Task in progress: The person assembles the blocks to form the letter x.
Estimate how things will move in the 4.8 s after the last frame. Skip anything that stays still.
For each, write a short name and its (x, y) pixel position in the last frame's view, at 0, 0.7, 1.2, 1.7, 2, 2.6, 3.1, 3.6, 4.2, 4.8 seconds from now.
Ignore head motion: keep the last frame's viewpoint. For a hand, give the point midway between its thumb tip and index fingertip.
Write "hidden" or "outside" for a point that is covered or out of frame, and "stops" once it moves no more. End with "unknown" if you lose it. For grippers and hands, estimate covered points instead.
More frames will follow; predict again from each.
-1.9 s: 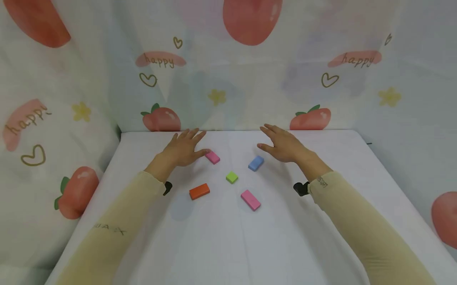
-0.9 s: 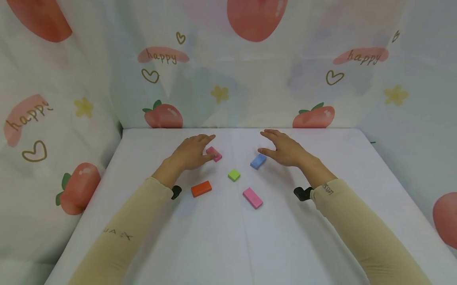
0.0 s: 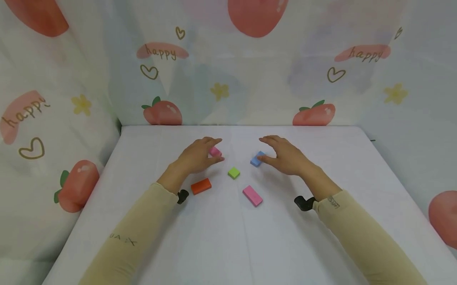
left hand: (230, 151) (235, 156) (238, 159) (240, 164) (242, 168) stops
right hand: (267, 150) (266, 158) (265, 166) (262, 177) (261, 187) (258, 194) stops

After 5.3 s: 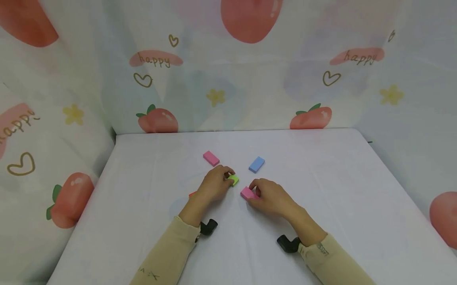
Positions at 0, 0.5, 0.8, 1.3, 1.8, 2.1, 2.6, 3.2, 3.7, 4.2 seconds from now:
pink rectangular block: (248, 196) (246, 193) (245, 191) (244, 190) (242, 189) stops
right hand: (257, 195) (254, 192) (253, 191) (252, 190) (250, 189) (249, 188) (248, 186) (246, 185) stops

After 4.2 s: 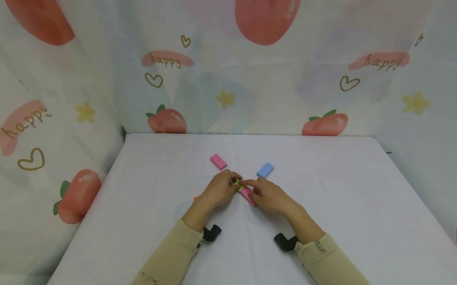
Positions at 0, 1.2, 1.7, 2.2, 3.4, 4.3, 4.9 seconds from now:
orange rectangular block: (196, 198) hidden hidden hidden (207, 197) (216, 196) (223, 194)
left hand: (249, 183) (248, 183) (245, 183) (237, 185) (216, 199) (226, 197) (233, 194)

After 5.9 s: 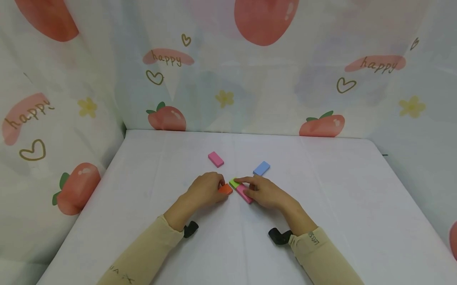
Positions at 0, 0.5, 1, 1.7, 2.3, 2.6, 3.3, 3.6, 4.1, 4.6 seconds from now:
left hand: (234, 190) (235, 190) (237, 189) (238, 189) (240, 183) stops
right hand: (248, 187) (248, 186) (247, 186) (248, 186) (248, 186) (248, 186) (247, 186) (247, 186) (251, 186) (256, 182)

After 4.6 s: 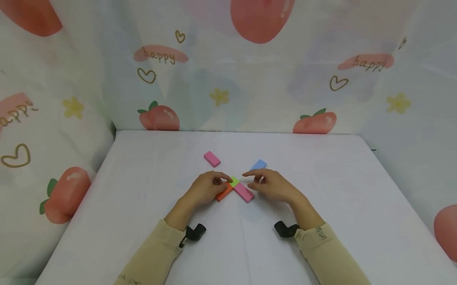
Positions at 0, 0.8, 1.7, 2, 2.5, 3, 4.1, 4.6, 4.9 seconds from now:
blue rectangular block: (258, 165) (258, 165) (257, 168) (258, 168) (257, 168) (257, 168) (250, 169) (248, 171) (247, 172)
right hand: (254, 180) (264, 171) (264, 167) (264, 168) (262, 170) (261, 170) (253, 173) stops

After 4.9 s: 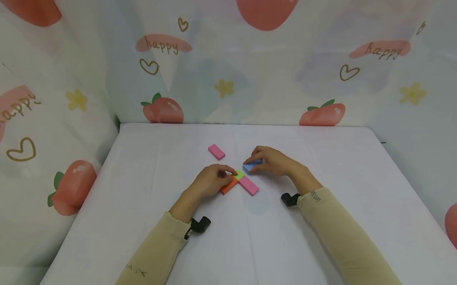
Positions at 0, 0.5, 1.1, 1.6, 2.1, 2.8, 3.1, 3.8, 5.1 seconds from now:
right hand: (256, 168) (253, 169) (251, 170) (251, 171) (251, 171) (250, 171) (252, 168) (256, 167) (252, 180)

